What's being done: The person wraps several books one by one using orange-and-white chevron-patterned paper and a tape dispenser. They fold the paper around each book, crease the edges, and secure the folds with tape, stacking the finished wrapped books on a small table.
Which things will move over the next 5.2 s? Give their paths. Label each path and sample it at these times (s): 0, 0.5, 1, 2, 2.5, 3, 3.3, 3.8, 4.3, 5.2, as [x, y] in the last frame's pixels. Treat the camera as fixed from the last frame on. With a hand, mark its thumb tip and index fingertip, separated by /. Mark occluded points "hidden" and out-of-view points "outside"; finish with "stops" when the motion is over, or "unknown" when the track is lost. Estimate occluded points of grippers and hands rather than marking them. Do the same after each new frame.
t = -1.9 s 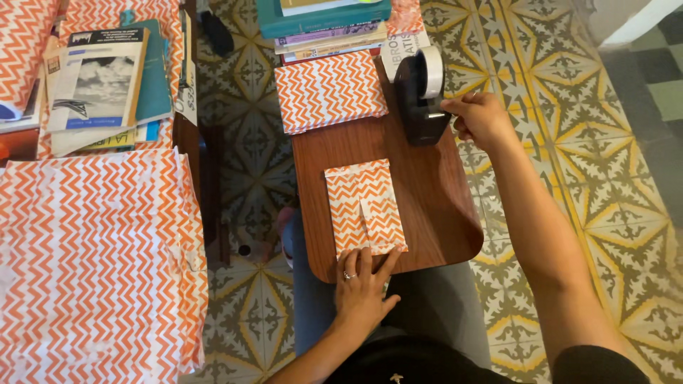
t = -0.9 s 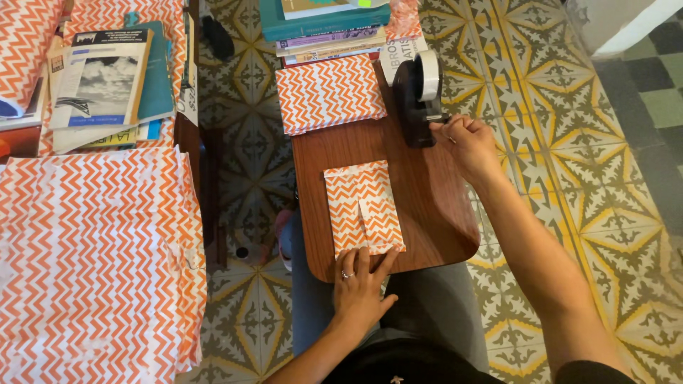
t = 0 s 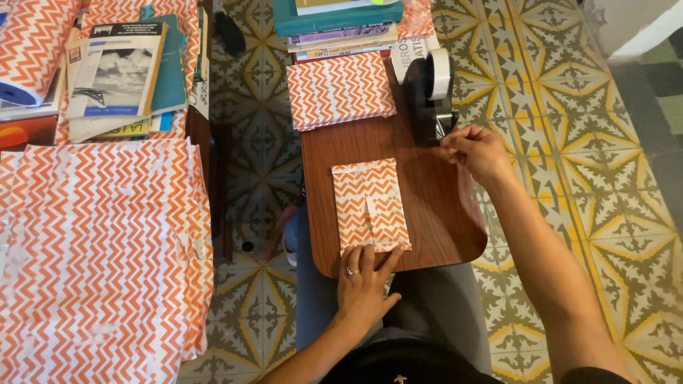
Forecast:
small book wrapped in orange chevron paper: [370, 207] [370, 206] [370, 204] [370, 204] [357, 193] [341, 99] stops
sheet of orange chevron wrapping paper: [98, 265] [98, 265] [98, 265] [98, 265] [98, 265] [98, 265] [98, 265] [98, 265] [91, 277] [169, 318]
left hand: [397, 298]/[400, 247] [398, 293]/[399, 244] [387, 283]/[377, 251] [402, 284]/[391, 239] [317, 212]/[322, 219] [300, 85]/[296, 86] [301, 90]/[295, 75] [317, 105]/[298, 83] [202, 287]/[180, 272] outside
right hand: [447, 139]/[452, 141] [424, 163]/[440, 154] [389, 241]/[386, 232] [408, 233]/[406, 222] [456, 206]/[468, 198] [427, 205]/[430, 203] [347, 154]/[344, 119] [335, 156]/[331, 106] [199, 197]/[178, 194] [332, 229]/[340, 217]

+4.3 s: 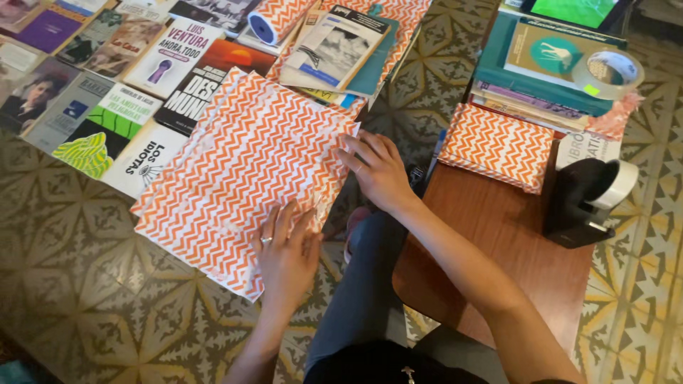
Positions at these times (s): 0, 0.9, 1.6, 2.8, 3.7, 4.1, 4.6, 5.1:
sheet of orange chevron wrapping paper: [254, 179] [347, 246] [503, 299] [498, 269] [484, 264] [484, 264] [484, 264] [526, 273]
paperback with grey cloud photo cover: [336, 48] [336, 48] [336, 48] [336, 48] [333, 54] [421, 171] [505, 290] [487, 272]
black tape dispenser: [587, 203] [587, 203] [587, 203] [606, 179] stops
left hand: [321, 234]/[316, 213] [225, 313]/[215, 284] [426, 202]/[421, 197] [416, 197]/[402, 181] [383, 233]/[379, 220] [368, 215]/[398, 201] [431, 267]/[412, 233] [408, 250]/[415, 250]
right hand: [351, 165]/[341, 155] [499, 261]/[509, 255] [599, 263]/[626, 238] [596, 196]/[637, 183] [363, 84]/[339, 65] [456, 220]/[440, 215] [522, 316]/[535, 292] [501, 288]/[524, 277]

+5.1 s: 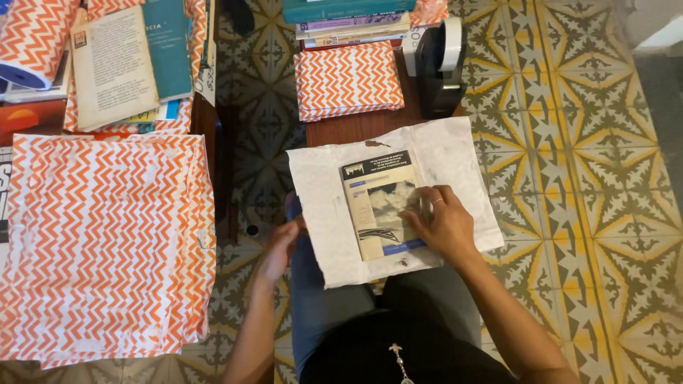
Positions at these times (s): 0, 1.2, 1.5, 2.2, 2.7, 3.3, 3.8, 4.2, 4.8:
sheet of orange chevron wrapping paper: [393, 201] [392, 197] [393, 200] [376, 201] [387, 216] [391, 209] stops
paperback with grey cloud photo cover: [387, 206] [405, 183] [405, 190] hidden hidden hidden hidden hidden hidden
left hand: [309, 227]/[318, 222] [386, 239]/[376, 193] [390, 242]/[375, 198] [363, 187]/[339, 178] [380, 270]/[386, 220] [401, 228]/[388, 187] [410, 230]/[384, 179] stops
right hand: [406, 213]/[421, 192] [415, 203]/[434, 177] [468, 195]/[476, 191] [378, 266]/[377, 231] [407, 194]/[397, 194] [409, 186]/[404, 170] [416, 208]/[407, 169] [460, 76]/[459, 84] [454, 104]/[461, 109]

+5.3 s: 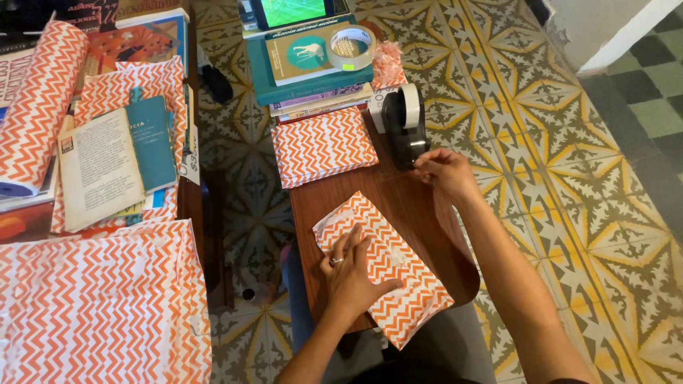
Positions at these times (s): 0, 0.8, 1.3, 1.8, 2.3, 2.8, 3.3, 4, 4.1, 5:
sheet of orange chevron wrapping paper: [382, 269] [384, 269] [383, 266] [381, 268] [365, 260] [366, 263] [364, 259] [362, 257] [363, 256] [381, 263]
left hand: [401, 286]/[369, 238] [406, 292]/[364, 222] [403, 290]/[373, 227] [389, 288]/[372, 228] [382, 284]/[366, 216] [381, 337]/[381, 335] [364, 329]/[356, 330] [381, 353]/[384, 328] [381, 352]/[385, 325] [386, 328]/[383, 323]
right hand: [419, 163]/[422, 161] [403, 178]/[418, 176] [384, 243]/[382, 237] [389, 265]/[407, 265] [396, 325]/[394, 304] [397, 330]/[398, 324] [383, 320]/[393, 312] [394, 316]/[403, 305] [399, 314]/[406, 304] [406, 326]/[405, 321]

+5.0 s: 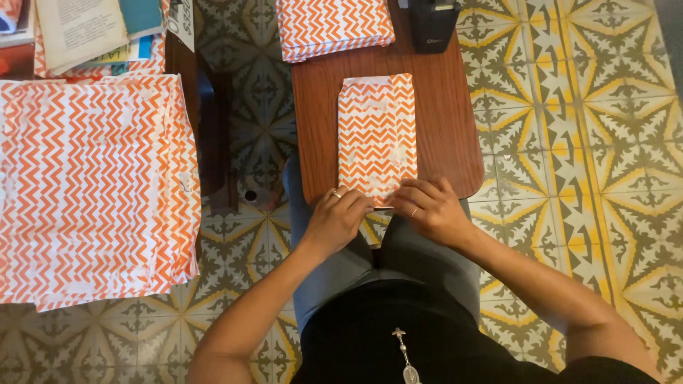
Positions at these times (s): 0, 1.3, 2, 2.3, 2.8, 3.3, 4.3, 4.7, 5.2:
left hand: [373, 208]/[371, 204] [386, 219]/[380, 195] [400, 238]/[401, 183] [398, 238]/[400, 186] [399, 234]/[399, 188] [399, 239]/[406, 184] [401, 239]/[406, 185] [400, 239]/[404, 186] [398, 230]/[403, 185]
right hand: [393, 206]/[393, 202] [385, 185]/[390, 174] [449, 65]/[452, 56] [406, 114]/[410, 109] [411, 180]/[424, 169] outside/[453, 4] [444, 35]/[447, 36] [441, 38]/[450, 34] [398, 118]/[411, 111]

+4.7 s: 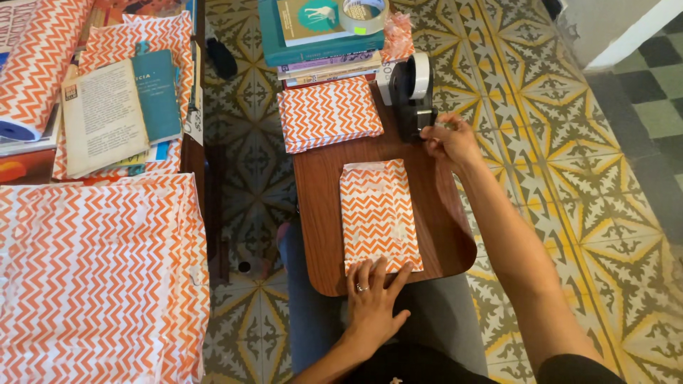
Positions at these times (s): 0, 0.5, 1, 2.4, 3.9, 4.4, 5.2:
sheet of orange chevron wrapping paper: [380, 218] [380, 212] [379, 213] [361, 231] stops
left hand: [407, 314]/[408, 264] [404, 305]/[407, 263] [402, 308]/[396, 267] [384, 302]/[373, 277] [358, 291]/[352, 288] [354, 289]/[347, 292] [368, 312]/[364, 290]
right hand: [426, 131]/[433, 129] [396, 200]/[407, 195] [395, 248]/[408, 247] [412, 266]/[419, 266] [373, 289]/[377, 285] [368, 285]/[368, 286] [375, 278]/[382, 274]

